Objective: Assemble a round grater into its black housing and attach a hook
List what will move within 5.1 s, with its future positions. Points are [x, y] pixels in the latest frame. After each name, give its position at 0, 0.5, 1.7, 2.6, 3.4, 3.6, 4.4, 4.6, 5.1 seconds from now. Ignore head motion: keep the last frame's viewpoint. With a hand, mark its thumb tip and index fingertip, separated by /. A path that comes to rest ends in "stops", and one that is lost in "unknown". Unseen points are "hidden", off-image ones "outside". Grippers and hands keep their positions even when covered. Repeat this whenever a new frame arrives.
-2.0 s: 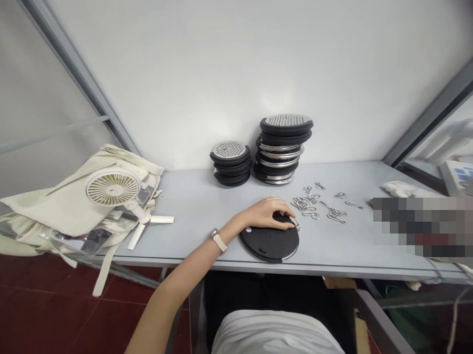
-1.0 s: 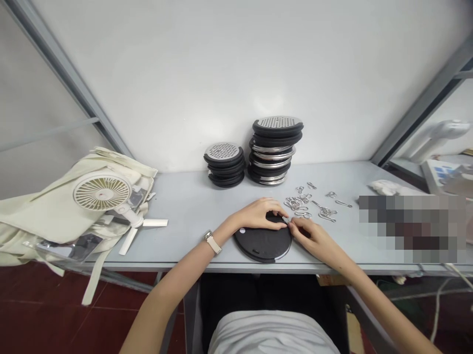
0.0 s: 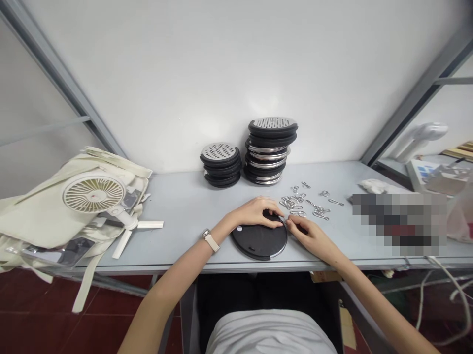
right hand: [286, 222]/[296, 234] [288, 221]/[298, 234] [284, 222]/[290, 231] [285, 219]/[288, 227] [285, 222]/[292, 232] [285, 223]/[293, 232] [285, 224]/[293, 233] [285, 225]/[293, 234] [290, 218]/[297, 228]

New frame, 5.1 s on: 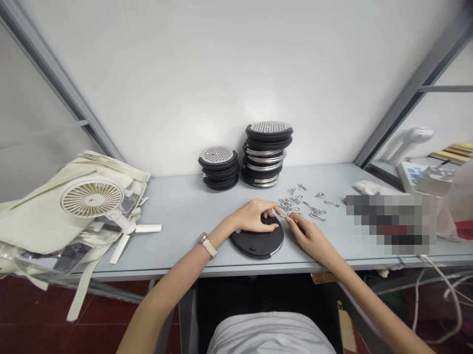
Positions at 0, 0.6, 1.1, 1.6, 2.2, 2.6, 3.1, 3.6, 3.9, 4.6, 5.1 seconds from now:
left hand: [276, 226]/[281, 217] [276, 228]/[278, 220] [276, 225]/[277, 220] [276, 225]/[277, 221] [276, 226]/[276, 221] [275, 226]/[277, 221] [277, 229]/[277, 222] [278, 228]/[277, 223] [277, 227]/[278, 222] [273, 222]/[267, 219] [273, 225]/[272, 217]

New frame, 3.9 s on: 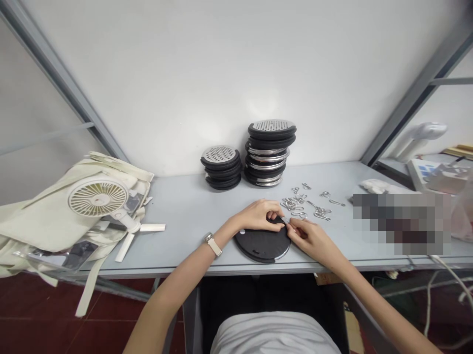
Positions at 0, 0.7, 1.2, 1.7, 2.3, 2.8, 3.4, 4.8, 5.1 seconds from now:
left hand: [281, 226]/[282, 222] [277, 221]/[270, 219] [277, 224]/[276, 217] [279, 224]/[284, 213] [279, 224]/[279, 218] [279, 225]/[280, 218] [279, 225]/[281, 219] [280, 226]/[285, 217] [281, 227]/[281, 219]
right hand: [288, 228]/[301, 237] [291, 221]/[294, 231] [284, 223]/[295, 234] [286, 223]/[296, 236] [287, 221]/[294, 233] [287, 223]/[295, 235] [289, 222]/[295, 235] [287, 222]/[291, 234] [284, 221]/[290, 235]

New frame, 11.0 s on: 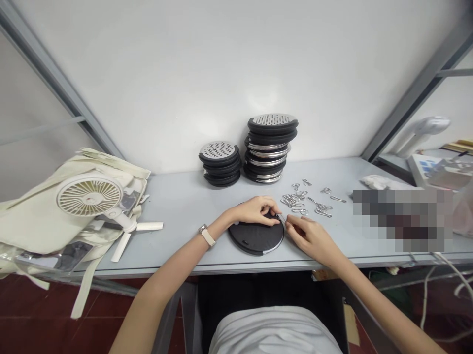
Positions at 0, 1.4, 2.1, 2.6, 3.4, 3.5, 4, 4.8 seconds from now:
right hand: [287, 225]/[295, 235] [287, 222]/[296, 233] [284, 225]/[293, 235] [285, 226]/[294, 236] [284, 227]/[286, 226] [284, 227]/[285, 224] [284, 226]/[293, 236] [285, 225]/[295, 236]

